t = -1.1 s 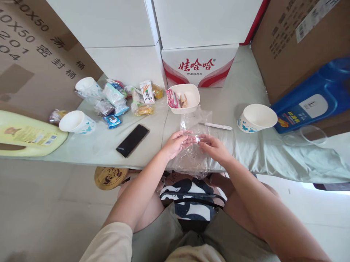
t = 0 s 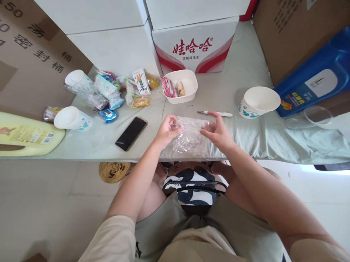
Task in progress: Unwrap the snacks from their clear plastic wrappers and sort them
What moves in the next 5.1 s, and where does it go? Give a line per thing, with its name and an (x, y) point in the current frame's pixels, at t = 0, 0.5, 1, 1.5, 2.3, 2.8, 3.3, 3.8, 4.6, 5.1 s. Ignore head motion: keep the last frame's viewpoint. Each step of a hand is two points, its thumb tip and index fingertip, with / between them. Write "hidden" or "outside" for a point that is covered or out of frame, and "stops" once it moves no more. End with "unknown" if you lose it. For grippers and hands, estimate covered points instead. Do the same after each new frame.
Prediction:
clear plastic wrap sheet: (191, 137) (196, 128) (191, 134) (197, 124) hidden hidden hidden hidden hidden hidden
white paper bowl with blue print: (259, 102) (259, 102) (259, 102) (259, 102) (259, 102) (247, 98) (213, 78) (210, 85) stops
yellow snack packet: (140, 102) (140, 102) (140, 102) (140, 102) (140, 102) (140, 102) (140, 102) (140, 102) (170, 103) (172, 125)
clear plastic wrap sheet: hidden hidden hidden hidden hidden hidden hidden hidden (169, 104) (180, 141)
left hand: (185, 129)/(181, 123) (189, 131)/(189, 127) (183, 129)/(180, 131) (196, 134)/(192, 124) (193, 130)/(193, 133) (187, 129)/(188, 133) (176, 127)/(179, 131) (166, 120)/(169, 125) (155, 117)/(157, 123) (168, 114)/(172, 115)
right hand: (200, 131)/(206, 113) (198, 128)/(198, 128) (206, 125)/(205, 130) (200, 129)/(203, 131) (258, 100)/(258, 98) (243, 106)/(243, 99) (211, 91)/(209, 82) (177, 88)/(173, 82) (166, 112)/(169, 99) (185, 134)/(181, 122)

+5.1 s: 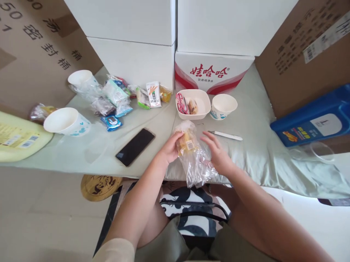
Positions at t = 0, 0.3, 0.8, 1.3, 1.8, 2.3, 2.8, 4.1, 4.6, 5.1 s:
yellow snack packet: (186, 142) (191, 144) (196, 146) (199, 140) (201, 146) (197, 139) (202, 151) (194, 133) (193, 136) (189, 139)
clear plastic wrap sheet: (195, 162) (199, 153) (199, 150) (202, 145) (201, 165) (202, 146) (204, 151) (195, 133) (194, 136) (185, 138)
white craft knife: (226, 135) (226, 135) (226, 135) (226, 135) (226, 135) (226, 135) (226, 135) (206, 137) (223, 134) (227, 138)
left hand: (184, 131)/(187, 131) (191, 139)/(186, 127) (199, 154)/(199, 138) (202, 152)/(198, 128) (199, 139)/(203, 133) (203, 144)/(197, 130) (200, 148)/(205, 138) (196, 134)/(186, 126) (190, 135)/(187, 131) (178, 131)/(175, 126)
right hand: (201, 154)/(198, 141) (198, 155)/(196, 155) (200, 146)/(201, 137) (220, 136)/(212, 130) (213, 148)/(201, 146) (203, 154)/(203, 155) (202, 149)/(204, 132) (209, 141)/(204, 141) (227, 137)/(225, 136) (200, 146)/(194, 140)

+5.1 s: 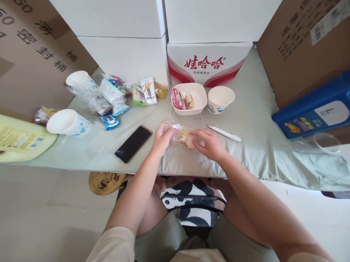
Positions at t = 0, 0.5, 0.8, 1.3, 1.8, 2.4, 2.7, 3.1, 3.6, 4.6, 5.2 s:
yellow snack packet: (184, 135) (191, 138) (191, 138) (191, 138) (193, 142) (201, 87) (197, 100) stops
clear plastic wrap sheet: (180, 135) (190, 139) (186, 141) (187, 151) (182, 149) (187, 146) (184, 146) (186, 146) (188, 138) (192, 148) (198, 148)
left hand: (173, 128)/(171, 123) (172, 136)/(172, 134) (170, 142)/(170, 144) (177, 146)/(174, 132) (174, 131)/(174, 135) (171, 130)/(172, 134) (172, 130)/(173, 134) (169, 129)/(171, 133) (183, 155)/(182, 145) (169, 151)/(167, 150) (176, 160)/(174, 154)
right hand: (195, 142)/(189, 136) (218, 137)/(213, 127) (209, 146)/(204, 149) (207, 146)/(207, 131) (197, 151)/(193, 139) (199, 94)/(203, 86) (194, 102)/(196, 102) (196, 127)/(192, 119) (205, 158)/(197, 143) (219, 161)/(217, 155) (236, 137)/(236, 140)

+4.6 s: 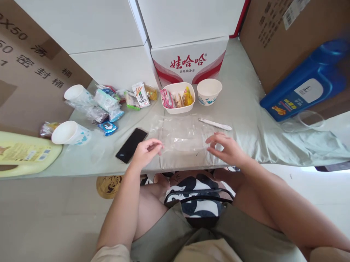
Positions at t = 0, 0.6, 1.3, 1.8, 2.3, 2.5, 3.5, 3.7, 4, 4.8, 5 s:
clear plastic wrap sheet: (183, 140) (188, 139) (194, 140) (193, 147) (195, 146) (197, 147) (196, 136) (191, 143) (191, 141) (190, 134) (192, 135)
left hand: (162, 145)/(162, 145) (170, 152)/(168, 148) (172, 140)/(169, 142) (169, 141)/(168, 140) (176, 136)/(179, 125) (179, 138)/(174, 123) (176, 132)/(175, 136) (177, 128)/(179, 137) (181, 130)/(178, 132) (182, 131)/(182, 128) (177, 128)/(175, 131)
right hand: (209, 148)/(207, 143) (221, 124)/(223, 127) (221, 137)/(224, 124) (224, 156)/(215, 135) (198, 142)/(198, 124) (197, 145)/(195, 142) (204, 134)/(208, 137) (207, 128)/(207, 134) (198, 131)/(203, 118) (195, 129)/(198, 130) (203, 127)/(202, 127)

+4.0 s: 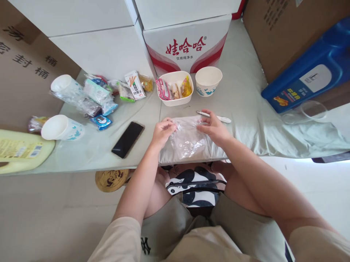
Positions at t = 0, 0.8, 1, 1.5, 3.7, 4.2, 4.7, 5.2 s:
clear plastic wrap sheet: (188, 136) (187, 129) (189, 130) (191, 140) hidden hidden hidden hidden
white craft knife: (217, 117) (217, 117) (217, 117) (217, 117) (217, 117) (213, 117) (210, 117) (206, 116)
white snack packet: (135, 84) (135, 84) (135, 84) (135, 84) (135, 84) (134, 92) (153, 97) (166, 121)
clear plastic wrapper: hidden hidden hidden hidden hidden (133, 92) (150, 97) (164, 121)
left hand: (178, 125)/(175, 127) (179, 126)/(178, 122) (173, 123)/(172, 126) (183, 138)/(183, 126) (177, 122)/(176, 123) (168, 123)/(168, 124) (164, 119)/(165, 122) (165, 120)/(162, 112)
right hand: (196, 126)/(201, 112) (192, 124)/(196, 124) (201, 122)/(200, 122) (194, 133)/(193, 131) (192, 68)/(195, 70) (134, 91)/(122, 76) (158, 101)/(153, 97) (209, 121)/(208, 111)

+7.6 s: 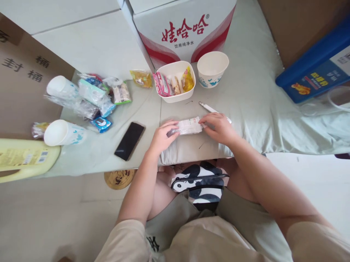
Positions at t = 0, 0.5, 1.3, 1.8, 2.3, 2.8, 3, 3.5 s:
white snack packet: (189, 126) (186, 125) (186, 127) (187, 130) (192, 128) (193, 127) (196, 128) (199, 127)
clear plastic wrapper: (188, 127) (183, 125) (186, 126) (181, 128) (185, 128) (191, 130) (193, 130) (194, 125)
left hand: (178, 133)/(179, 130) (158, 119)/(156, 119) (168, 130)/(168, 133) (159, 118)/(160, 123) (161, 117)/(162, 122) (185, 133)/(182, 118) (194, 124)/(191, 121) (197, 113)/(194, 110)
right hand: (205, 127)/(198, 125) (212, 119)/(206, 119) (203, 127)/(194, 118) (201, 143)/(194, 142) (210, 126)/(211, 126) (209, 122)/(208, 123) (211, 125)/(209, 121) (219, 118)/(219, 121)

